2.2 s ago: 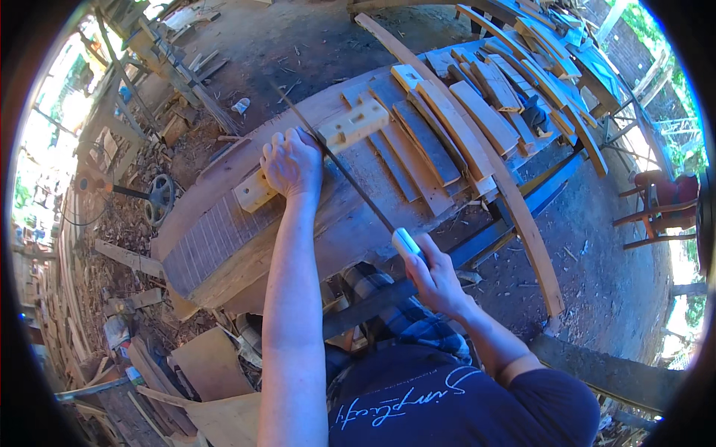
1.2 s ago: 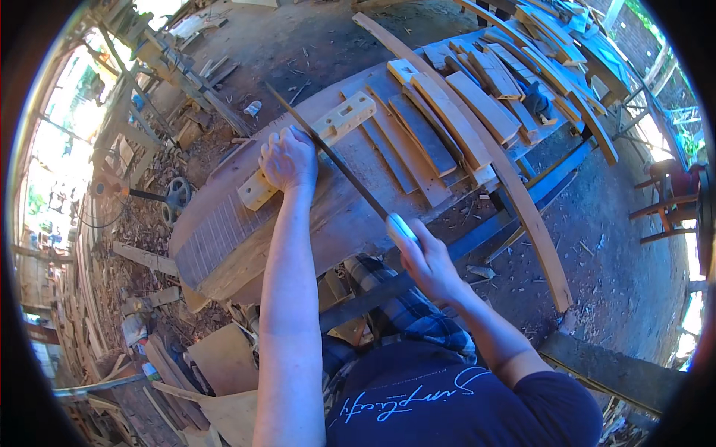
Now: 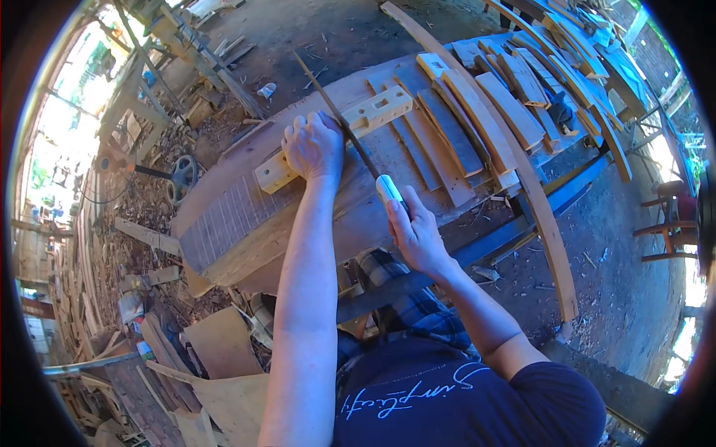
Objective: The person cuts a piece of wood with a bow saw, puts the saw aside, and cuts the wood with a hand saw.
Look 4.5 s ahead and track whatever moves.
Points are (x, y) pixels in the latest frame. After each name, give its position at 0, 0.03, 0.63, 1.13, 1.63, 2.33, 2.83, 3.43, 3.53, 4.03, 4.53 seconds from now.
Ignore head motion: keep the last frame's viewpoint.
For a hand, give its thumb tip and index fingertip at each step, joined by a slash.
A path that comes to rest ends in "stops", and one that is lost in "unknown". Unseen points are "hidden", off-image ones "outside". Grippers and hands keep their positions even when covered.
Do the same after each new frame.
right hand: (387, 201)/(392, 210) (387, 199)/(393, 209) (384, 196)/(392, 200) (383, 206)/(394, 194) outside outside outside outside outside outside outside

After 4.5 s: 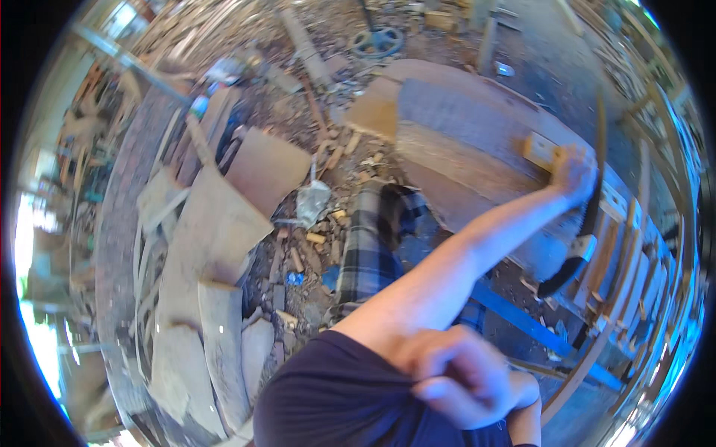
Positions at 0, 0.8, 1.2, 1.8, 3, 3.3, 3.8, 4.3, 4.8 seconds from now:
left hand: (593, 170)/(587, 167) (602, 174)/(596, 162) (604, 171)/(597, 161) (604, 170)/(596, 160) (604, 171)/(596, 161) (604, 173)/(597, 165) (603, 172)/(596, 163) (582, 159)/(576, 160) (579, 154)/(566, 150)
right hand: (407, 410)/(410, 382) (434, 341)/(399, 315) (441, 340)/(404, 314) (436, 351)/(399, 329) (453, 347)/(407, 324) (468, 341)/(423, 313) (482, 350)/(435, 322) (484, 384)/(433, 368) outside

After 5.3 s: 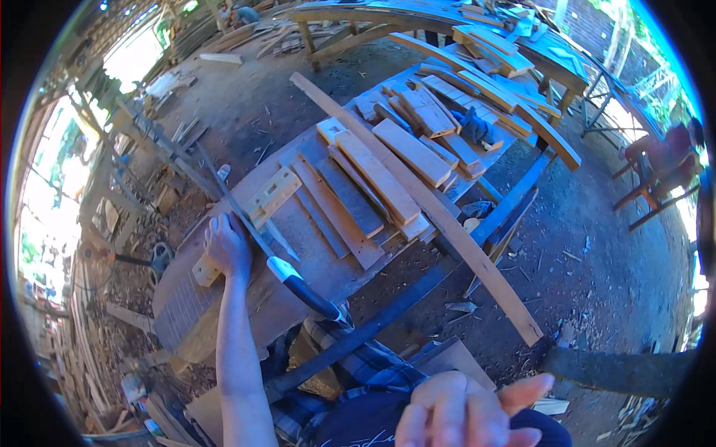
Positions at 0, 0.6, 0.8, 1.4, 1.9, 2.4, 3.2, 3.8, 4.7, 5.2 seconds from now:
hand saw with black and white handle: (260, 242) (260, 242) (260, 242) (260, 242) (260, 242) (260, 242) (260, 242) (260, 242) (287, 275) (285, 277)
left hand: (232, 213)/(229, 225) (240, 211)/(237, 221) (237, 213)/(236, 222) (243, 211)/(240, 218) (262, 189)/(261, 188) (265, 182)/(264, 183) (256, 194)/(257, 195) (249, 207)/(247, 213) (240, 209)/(240, 214) (236, 208)/(238, 215)
right hand: (536, 437)/(546, 362) (509, 442)/(508, 377) (443, 421)/(375, 340) outside outside/(237, 446) outside outside (330, 308)/(339, 284) (343, 313)/(343, 316) (343, 312)/(347, 318)

